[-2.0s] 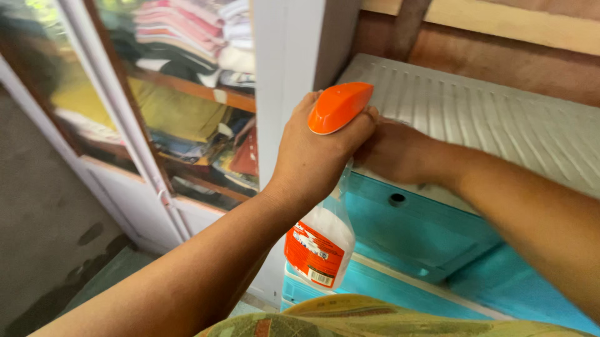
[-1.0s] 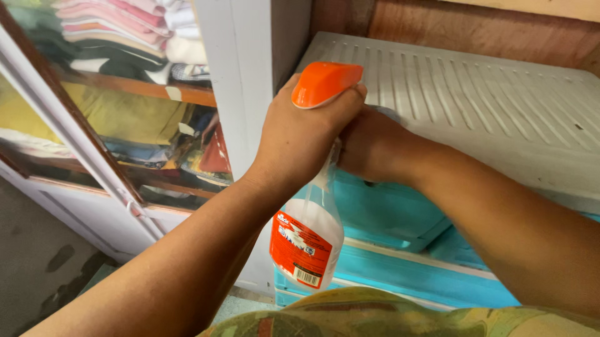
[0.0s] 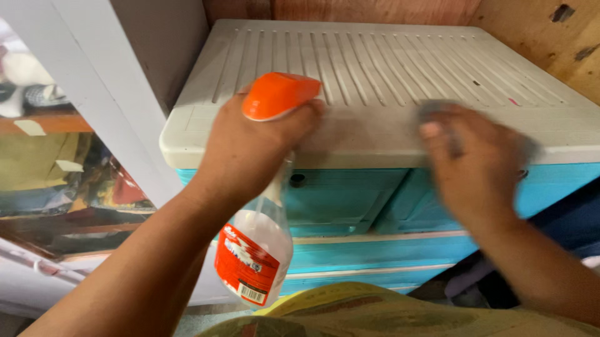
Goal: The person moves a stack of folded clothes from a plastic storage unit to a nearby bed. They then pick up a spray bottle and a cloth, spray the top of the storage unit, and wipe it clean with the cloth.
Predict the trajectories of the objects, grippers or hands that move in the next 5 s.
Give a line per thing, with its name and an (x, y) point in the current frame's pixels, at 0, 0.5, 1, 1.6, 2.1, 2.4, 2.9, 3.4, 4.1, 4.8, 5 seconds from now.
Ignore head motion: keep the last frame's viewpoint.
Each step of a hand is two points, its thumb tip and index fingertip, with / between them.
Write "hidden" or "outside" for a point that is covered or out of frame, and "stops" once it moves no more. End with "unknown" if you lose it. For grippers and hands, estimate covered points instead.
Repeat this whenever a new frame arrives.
grey cleaning cloth: (455, 131) (470, 142) (355, 90) (336, 53) (361, 100) (388, 137) (319, 51) (327, 72) (331, 77) (329, 71) (349, 113)
left hand: (315, 103)/(307, 105) (327, 109)/(321, 98) (329, 123)/(319, 114) (336, 124)/(323, 115) (329, 120)/(322, 110) (327, 123)/(321, 116) (325, 121)/(317, 117) (328, 127)/(315, 130) (326, 129)/(318, 122) (319, 122)/(307, 127) (315, 123)/(305, 120)
right hand: (430, 132)/(443, 124) (452, 121)/(450, 103) (342, 77)/(336, 67) (326, 46)/(328, 42) (352, 93)/(346, 82) (373, 126)/(359, 104) (307, 45)/(302, 33) (330, 74)/(327, 66) (326, 71)/(326, 64) (320, 67)/(324, 68) (347, 102)/(339, 93)

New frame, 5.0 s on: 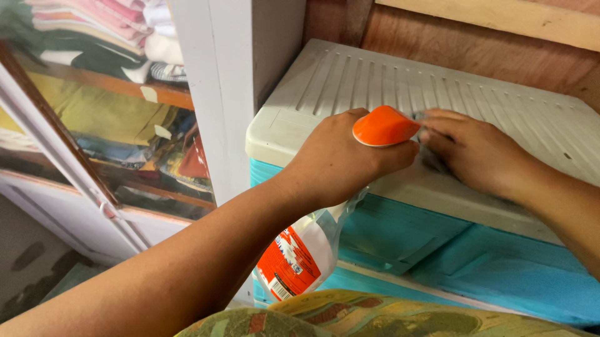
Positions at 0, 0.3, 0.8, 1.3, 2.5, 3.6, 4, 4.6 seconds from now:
clear spray bottle with orange head and label: (321, 216) (323, 219) (324, 216) (324, 221) (334, 224) (353, 214) (305, 238) (283, 234)
grey cleaning cloth: (429, 152) (469, 163) (397, 86) (406, 102) (401, 79) (423, 109) (398, 114) (385, 86)
left hand: (409, 154)/(395, 147) (416, 150)/(399, 144) (417, 146)/(395, 142) (415, 160)/(401, 155) (418, 150)/(395, 141) (401, 127)/(389, 125) (364, 145)/(361, 143) (344, 144)/(346, 134)
right hand: (432, 140)/(424, 129) (440, 133)/(419, 120) (394, 86)/(394, 81) (416, 120)/(401, 103) (398, 73)/(394, 68) (417, 105)/(393, 93) (397, 118)/(375, 101) (375, 77)/(363, 63)

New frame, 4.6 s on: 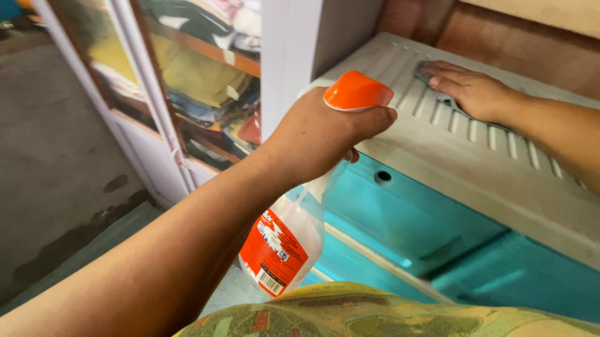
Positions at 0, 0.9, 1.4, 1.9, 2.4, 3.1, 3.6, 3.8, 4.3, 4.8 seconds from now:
clear spray bottle with orange head and label: (302, 198) (334, 184) (338, 168) (336, 181) (344, 180) (344, 180) (347, 186) stops
grey cleaning cloth: (441, 92) (436, 61) (436, 70) (429, 71) (410, 80) (411, 95) (408, 72) (416, 65) (394, 120) (430, 64)
left hand: (378, 126)/(382, 119) (419, 90)/(406, 99) (411, 70)/(406, 74) (395, 96)/(410, 82) (409, 86)/(399, 83) (418, 82)/(401, 83) (416, 93)/(405, 87) (419, 90)/(405, 83) (406, 96)/(398, 97) (418, 89)/(405, 88)
right hand: (431, 81)/(423, 67) (435, 60)/(428, 49) (439, 61)/(433, 54) (428, 62)/(419, 54) (412, 84)/(396, 69) (380, 121)/(363, 116) (420, 78)/(407, 63) (419, 60)/(414, 51) (385, 101)/(362, 81) (425, 56)/(422, 53)

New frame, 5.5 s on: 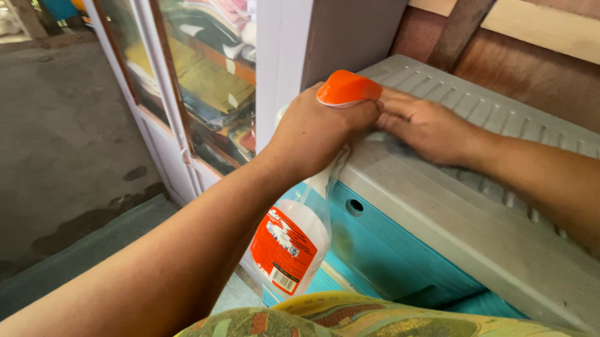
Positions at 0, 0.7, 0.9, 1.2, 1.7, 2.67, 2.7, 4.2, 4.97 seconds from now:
grey cleaning cloth: (380, 135) (436, 88) (431, 91) (432, 83) (417, 164) (427, 102) (427, 89) (407, 58) (403, 58)
left hand: (371, 110)/(370, 114) (377, 104)/(373, 103) (377, 103)/(372, 104) (376, 103)/(370, 106) (371, 107)/(369, 110) (376, 101)/(368, 104) (376, 102)/(368, 105) (375, 94)/(371, 98) (380, 93)/(373, 97)
right hand: (379, 119)/(363, 105) (435, 83)/(434, 74) (432, 85)/(431, 77) (429, 80)/(435, 72) (416, 152)/(395, 132) (440, 103)/(432, 91) (442, 99)/(435, 87) (403, 52)/(403, 52) (406, 55)/(405, 53)

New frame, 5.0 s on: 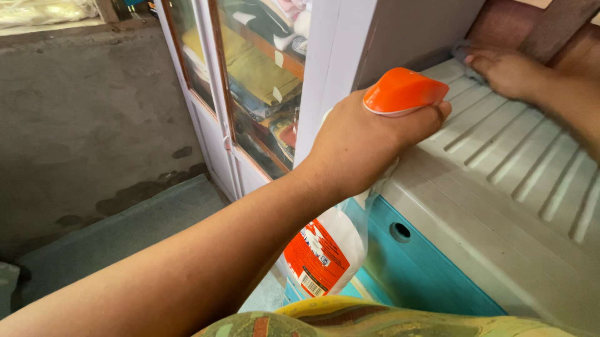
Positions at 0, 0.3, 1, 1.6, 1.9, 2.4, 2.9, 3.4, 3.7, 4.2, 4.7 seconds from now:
grey cleaning cloth: (467, 62) (456, 62) (416, 153) (465, 98) (473, 71) (422, 76) (433, 76) (431, 77) (465, 76) (444, 71) (509, 106)
left hand: (445, 110)/(434, 110) (437, 112)/(433, 108) (420, 115)/(421, 115) (428, 123)/(423, 110) (428, 122)/(423, 112) (422, 124)/(424, 117) (428, 121)/(421, 109) (430, 116)/(424, 109) (434, 120)/(425, 109) (429, 118)/(420, 108) (436, 122)/(427, 113)
right hand: (471, 59)/(470, 56) (463, 73)/(459, 63) (399, 132)/(382, 124) (466, 80)/(448, 66) (471, 43)/(453, 45) (412, 67)/(422, 50) (449, 89)/(445, 78) (439, 94)/(430, 79) (466, 82)/(464, 72) (447, 82)/(441, 68) (516, 117)/(514, 100)

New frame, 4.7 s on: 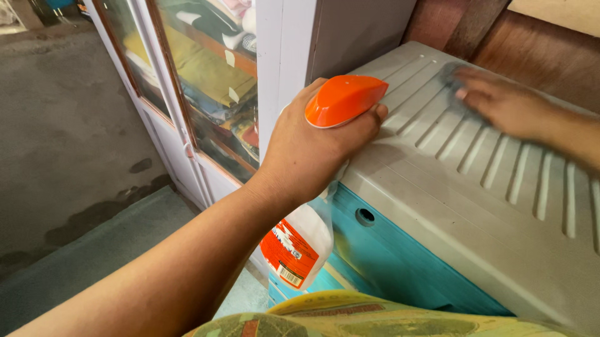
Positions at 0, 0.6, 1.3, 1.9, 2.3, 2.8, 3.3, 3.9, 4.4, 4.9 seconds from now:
clear spray bottle with orange head and label: (312, 204) (310, 203) (309, 200) (333, 213) (364, 223) (382, 231) (381, 231) (375, 232) (375, 239) (389, 239)
grey cleaning cloth: (452, 84) (435, 92) (485, 88) outside outside outside outside outside outside outside
left hand: (380, 111)/(372, 101) (379, 111)/(372, 99) (384, 109)/(377, 100) (446, 135)/(428, 127) (505, 160)/(478, 154) (528, 168)/(496, 170) (525, 174)/(483, 174) (514, 180)/(500, 171) (503, 198)/(483, 190) (527, 184)/(497, 174)
right hand: (459, 95)/(456, 78) (440, 108)/(431, 87) (486, 80)/(488, 74) outside outside outside outside outside outside outside

